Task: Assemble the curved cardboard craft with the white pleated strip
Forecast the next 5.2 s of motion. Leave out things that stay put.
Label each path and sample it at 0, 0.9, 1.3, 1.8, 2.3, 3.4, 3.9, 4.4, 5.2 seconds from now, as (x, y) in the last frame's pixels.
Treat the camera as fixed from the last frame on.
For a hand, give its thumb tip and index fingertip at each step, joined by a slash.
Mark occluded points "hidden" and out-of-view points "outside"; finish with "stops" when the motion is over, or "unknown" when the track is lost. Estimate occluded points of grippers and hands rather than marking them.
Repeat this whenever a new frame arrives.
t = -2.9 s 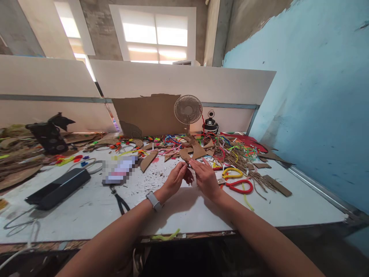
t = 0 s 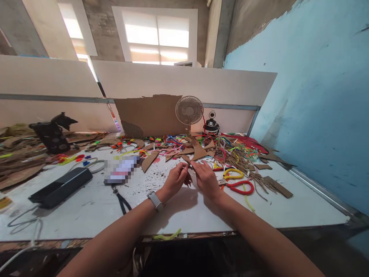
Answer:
left hand: (188, 166)/(189, 170) (189, 167)/(190, 169) (189, 167)/(189, 169) (188, 167)/(188, 170) (188, 167)/(189, 170) (188, 164)/(188, 169) (188, 166)/(189, 169) (185, 167)/(185, 169) (184, 170)/(192, 154)
right hand: (197, 171)/(188, 163) (197, 171)/(188, 164) (196, 172)/(188, 164) (195, 172)/(187, 164) (195, 171)/(188, 163) (196, 172)/(187, 163) (196, 167)/(192, 159) (202, 161)/(203, 156) (197, 166)/(193, 159)

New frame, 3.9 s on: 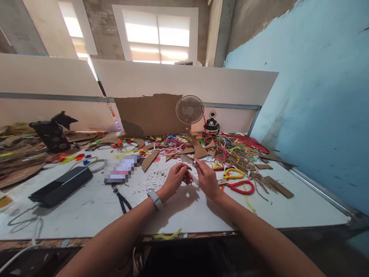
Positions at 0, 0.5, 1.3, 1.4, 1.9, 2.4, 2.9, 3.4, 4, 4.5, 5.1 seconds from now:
curved cardboard craft with white pleated strip: (188, 159) (190, 156) (190, 160) (192, 162) (188, 157) (186, 160) (182, 160) (177, 166) (180, 180) (183, 185) (183, 190)
left hand: (189, 165)/(189, 169) (185, 166)/(185, 168) (184, 169)/(193, 154) (186, 170)/(196, 155) (193, 173)/(193, 178) (194, 170)/(196, 167) (195, 175)/(198, 170) (195, 173)/(196, 170) (186, 173)/(190, 163) (184, 171)/(190, 166) (185, 172)/(193, 167)
right hand: (197, 167)/(193, 159) (203, 161)/(203, 156) (197, 166)/(193, 159) (196, 168)/(191, 161) (202, 161)/(200, 156) (199, 162)/(197, 159) (199, 163)/(199, 160) (202, 160)/(202, 157) (198, 161)/(196, 172) (196, 164)/(202, 175) (198, 161)/(204, 177)

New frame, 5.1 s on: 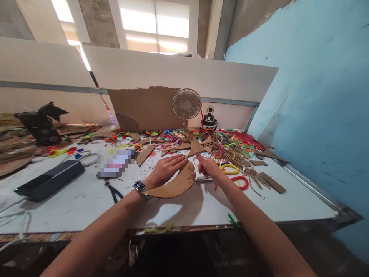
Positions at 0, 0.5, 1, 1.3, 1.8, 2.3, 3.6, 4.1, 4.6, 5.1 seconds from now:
right hand: (193, 156)/(199, 172) (191, 169)/(192, 175) (190, 174)/(191, 178) (190, 175)/(190, 179) (192, 170)/(191, 176) stops

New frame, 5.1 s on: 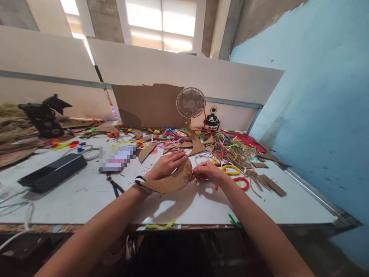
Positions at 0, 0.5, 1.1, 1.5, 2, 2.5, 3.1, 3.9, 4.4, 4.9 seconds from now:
curved cardboard craft with white pleated strip: (175, 182) (175, 182) (175, 181) (175, 181) (174, 181) (175, 180) (175, 181) (175, 177) (168, 152) (171, 154)
left hand: (180, 163)/(187, 158) (180, 162)/(186, 157) (178, 162)/(185, 157) (178, 162)/(185, 158) (178, 163)/(185, 158) (178, 163)/(185, 158) (179, 163)/(185, 159) (180, 165)/(186, 159) (188, 160)/(188, 155) (191, 170)/(192, 165)
right hand: (194, 171)/(192, 175) (192, 171)/(192, 176) (194, 170)/(192, 173) (193, 170)/(192, 174) (193, 171)/(192, 175) (194, 171)/(192, 174) (192, 172)/(192, 175) (196, 165)/(192, 171) (195, 162)/(193, 149) (193, 163)/(190, 157)

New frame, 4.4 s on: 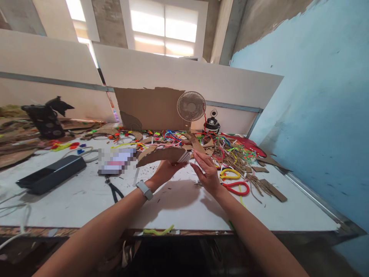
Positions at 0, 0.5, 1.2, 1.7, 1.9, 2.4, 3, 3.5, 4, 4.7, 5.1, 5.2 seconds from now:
curved cardboard craft with white pleated strip: (167, 155) (171, 157) (175, 155) (187, 149) (184, 152) (177, 151) (181, 156) stops
left hand: (188, 163)/(188, 158) (191, 174)/(191, 169) (187, 181)/(190, 177) (186, 166)/(189, 155) (179, 153)/(183, 151) (184, 159)/(179, 145) (190, 170)/(186, 151) (191, 172)/(189, 157) (191, 173)/(190, 159) (190, 172)/(187, 154) stops
right hand: (194, 166)/(193, 153) (193, 166)/(190, 160) (191, 167)/(190, 166) (199, 160)/(198, 158) (197, 163)/(193, 161) (195, 165)/(190, 162) (196, 162)/(192, 168) (195, 165)/(194, 170) (196, 165)/(193, 169) stops

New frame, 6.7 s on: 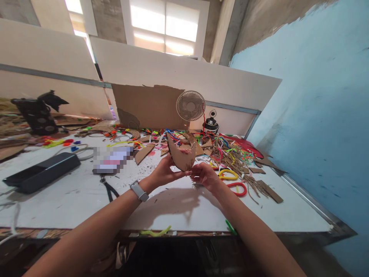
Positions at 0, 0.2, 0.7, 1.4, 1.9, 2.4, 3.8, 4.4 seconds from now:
curved cardboard craft with white pleated strip: (182, 159) (182, 159) (181, 159) (182, 154) (173, 161) (173, 163) (174, 147) (172, 150)
left hand: (190, 173)/(188, 157) (190, 174)/(187, 158) (190, 174)/(187, 154) (190, 172)/(187, 151) (181, 177)/(176, 155) (179, 179)/(175, 157) (182, 158)/(177, 144) (180, 158)/(174, 145)
right hand: (197, 166)/(194, 168) (196, 166)/(193, 168) (196, 167)/(193, 169) (195, 163)/(190, 168) (187, 171)/(183, 173) (186, 170)/(182, 173) (186, 154)/(184, 157) (184, 154)/(183, 157)

